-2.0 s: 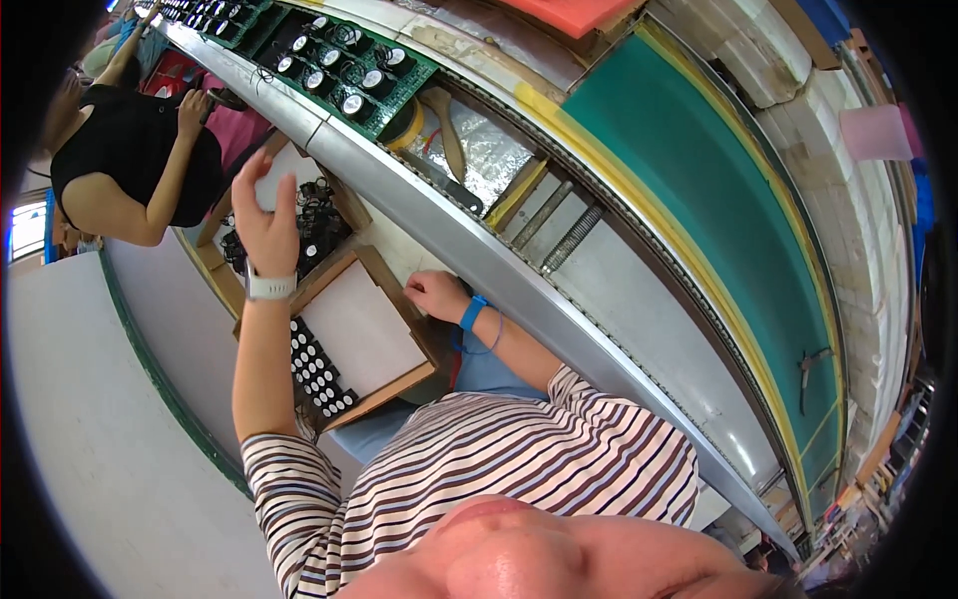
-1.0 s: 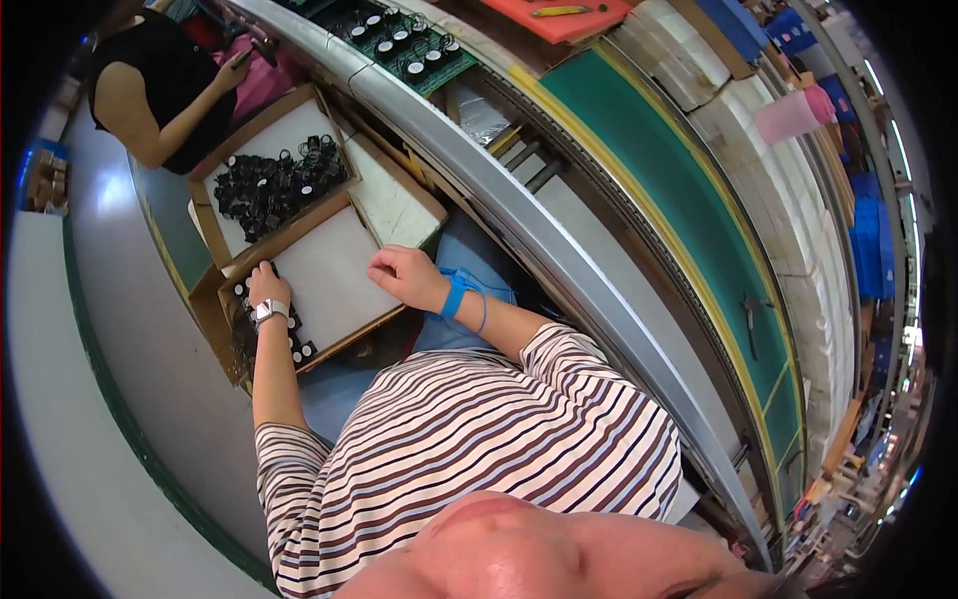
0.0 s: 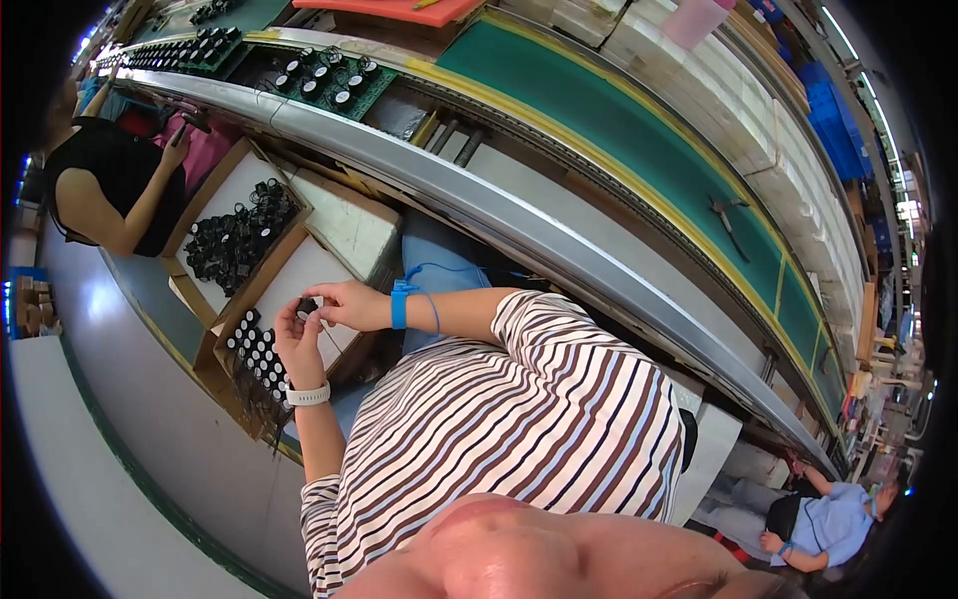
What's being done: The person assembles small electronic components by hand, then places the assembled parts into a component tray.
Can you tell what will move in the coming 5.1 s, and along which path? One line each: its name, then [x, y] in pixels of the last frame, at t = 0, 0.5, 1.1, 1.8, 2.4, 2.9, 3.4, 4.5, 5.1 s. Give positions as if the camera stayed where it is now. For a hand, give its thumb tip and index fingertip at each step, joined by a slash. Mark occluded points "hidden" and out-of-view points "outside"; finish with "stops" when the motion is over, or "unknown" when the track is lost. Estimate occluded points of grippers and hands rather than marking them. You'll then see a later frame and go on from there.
black wired buzzer with white sticker: [307, 307] [281, 312] [278, 318] [224, 341] [331, 323] [332, 317] [310, 350] [325, 332] [313, 311]
left hand: [312, 313]/[300, 301] [292, 315]/[273, 303] [285, 315]/[272, 303] [225, 337]/[220, 334] [318, 319]/[323, 317] [321, 311]/[324, 311] [300, 348]/[304, 347] [324, 332]/[324, 331] [310, 311]/[315, 309]
right hand: [317, 316]/[307, 300] [313, 313]/[310, 318] [303, 316]/[301, 327] [317, 348]/[316, 345] [309, 253]/[306, 264] [314, 250]/[313, 258] [317, 285]/[313, 290] [332, 280]/[334, 280] [319, 296]/[317, 309]

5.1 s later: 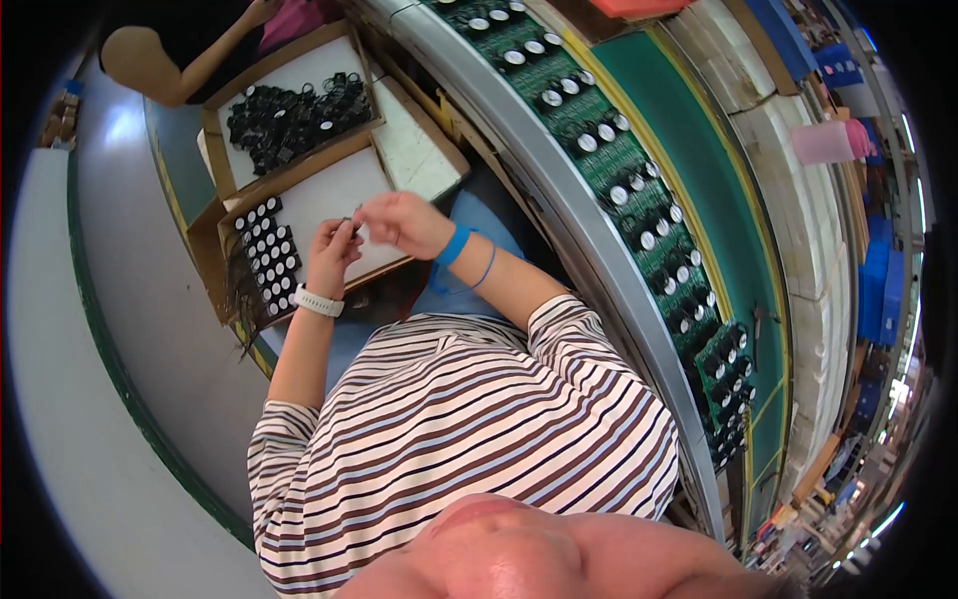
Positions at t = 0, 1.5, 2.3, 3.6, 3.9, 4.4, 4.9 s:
black wired buzzer with white sticker: [349, 226] [363, 224] [365, 224] [241, 163] hidden hidden hidden
row of green circuit boards: [621, 172] [621, 172] [621, 172] [560, 69] [572, 77] [567, 129] [629, 220]
left hand: [344, 224]/[348, 223] [354, 214]/[358, 220] [356, 212]/[361, 219] [252, 154]/[240, 157] [255, 153]/[235, 150] [259, 217]/[242, 201] [275, 245]/[260, 227]
right hand: [365, 216]/[357, 227] [373, 240]/[379, 231] [371, 219]/[373, 220] [340, 3]/outside outside [348, 5]/outside [383, 38]/outside

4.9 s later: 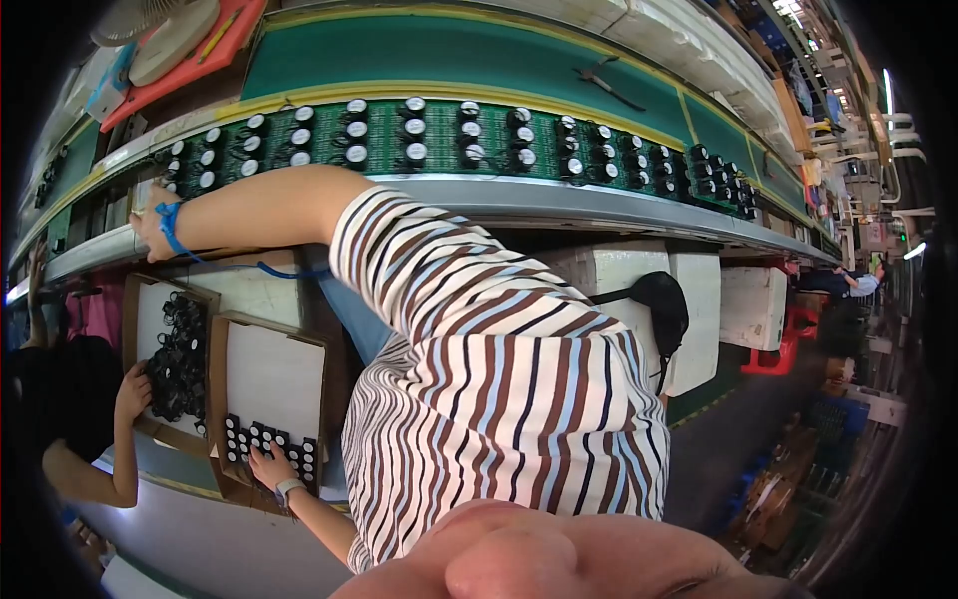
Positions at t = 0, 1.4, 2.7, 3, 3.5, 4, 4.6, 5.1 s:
row of green circuit boards: [419, 138] [707, 172] hidden hidden hidden hidden hidden hidden
left hand: [273, 444]/[252, 446] [261, 433]/[243, 440] [275, 442]/[252, 441] [271, 467]/[266, 464] [269, 431]/[263, 428] [245, 420]/[228, 426] [262, 431]/[245, 434] [243, 453]/[235, 450]
right hand: [152, 262]/[134, 218] [590, 147]/[587, 145] [241, 347]/[247, 319] [253, 394]/[250, 382] [295, 399]/[293, 395] [262, 417]/[253, 423] [279, 404]/[287, 409] [292, 385]/[292, 380]

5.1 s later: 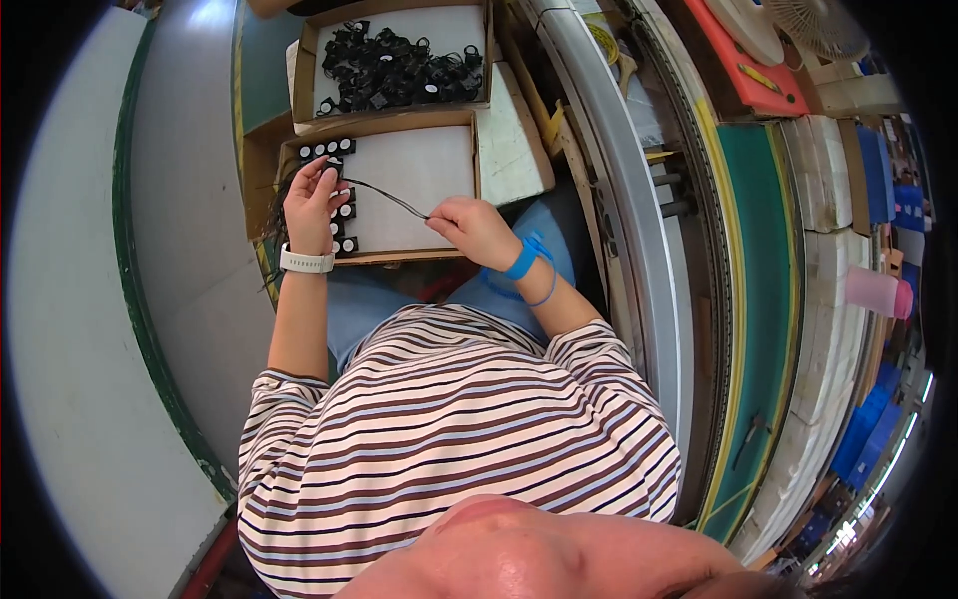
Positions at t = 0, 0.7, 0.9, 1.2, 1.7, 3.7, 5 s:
black wired buzzer with white sticker: [332, 168] [429, 220] [378, 183] [427, 206] [419, 203] [326, 107] [326, 107]
left hand: [331, 172]/[330, 159] [421, 219]/[424, 210] [374, 184]/[378, 178] [413, 201]/[418, 200] [414, 204]/[417, 199] [343, 120]/[335, 105] [417, 185]/[418, 158]
right hand: [431, 222]/[433, 219] [469, 161]/[462, 165] [444, 207]/[440, 208] [442, 169]/[430, 180] [420, 215]/[431, 228] [414, 205]/[415, 209] [423, 188]/[414, 187]

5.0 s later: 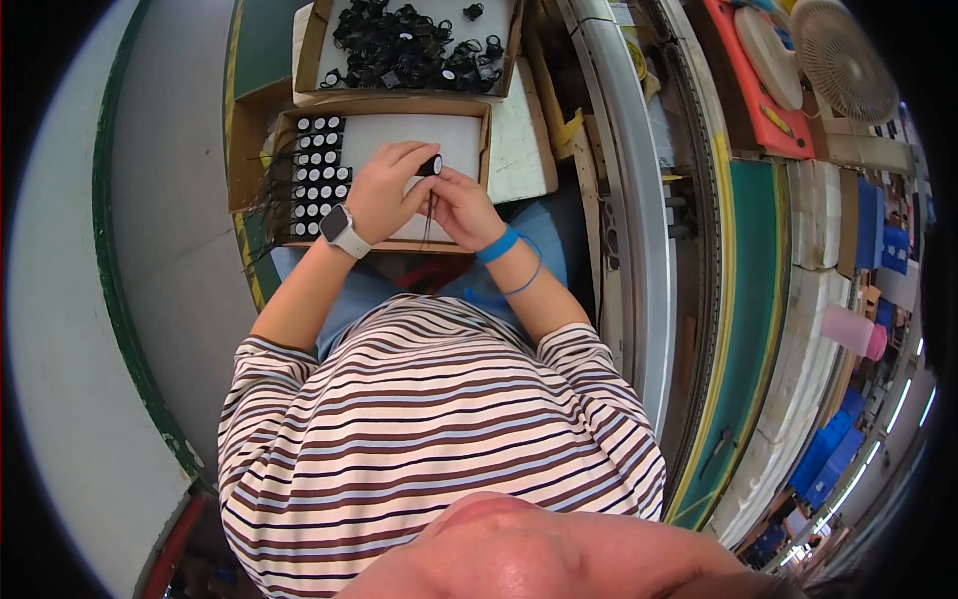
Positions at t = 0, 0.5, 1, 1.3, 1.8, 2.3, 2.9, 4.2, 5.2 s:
black wired buzzer with white sticker: [431, 165] [345, 132] [431, 210] [391, 153] [415, 178] [425, 196] [433, 197] hidden hidden
left hand: [429, 176]/[435, 148] [356, 141]/[344, 122] [435, 216]/[435, 194] [396, 156]/[398, 146] [410, 173]/[415, 173] [424, 191]/[430, 186] [423, 191]/[431, 189] [348, 109]/[342, 101] [418, 181]/[412, 166]
right hand: [432, 179]/[424, 176] [439, 203]/[434, 202] [487, 147]/[473, 147] [445, 207]/[443, 208] [439, 177]/[448, 176] [438, 198]/[435, 213] [439, 177]/[434, 182] [434, 181]/[429, 180] [432, 175]/[429, 162]

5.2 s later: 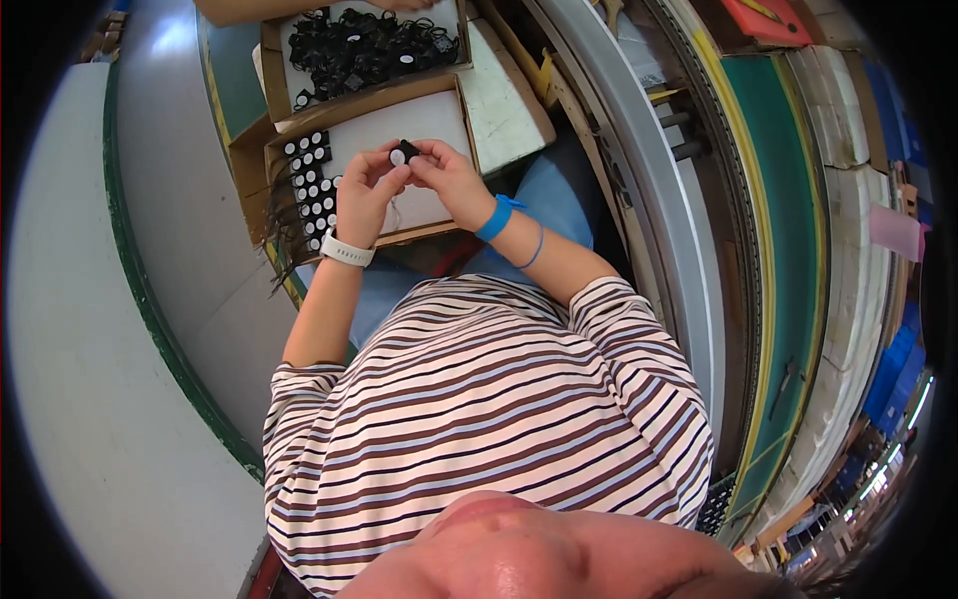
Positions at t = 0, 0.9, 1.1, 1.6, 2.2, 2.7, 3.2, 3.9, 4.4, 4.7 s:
black wired buzzer with white sticker: [403, 154] [320, 138] [317, 139] [370, 168] [351, 155] [384, 165] [415, 176] [416, 178] [416, 179] [424, 174]
left hand: [400, 170]/[391, 157] [319, 146]/[323, 129] [308, 144]/[317, 128] [370, 167]/[365, 159] [346, 154]/[351, 152] [375, 161]/[382, 164] [411, 172]/[415, 170] stops
right hand: [413, 159]/[409, 148] [417, 176]/[419, 179] [423, 182]/[431, 180] [456, 123]/[439, 130] [423, 192]/[422, 199] [418, 172]/[428, 169] [422, 162]/[431, 179] [426, 172]/[433, 183] [427, 185]/[437, 183] [429, 159]/[430, 164]

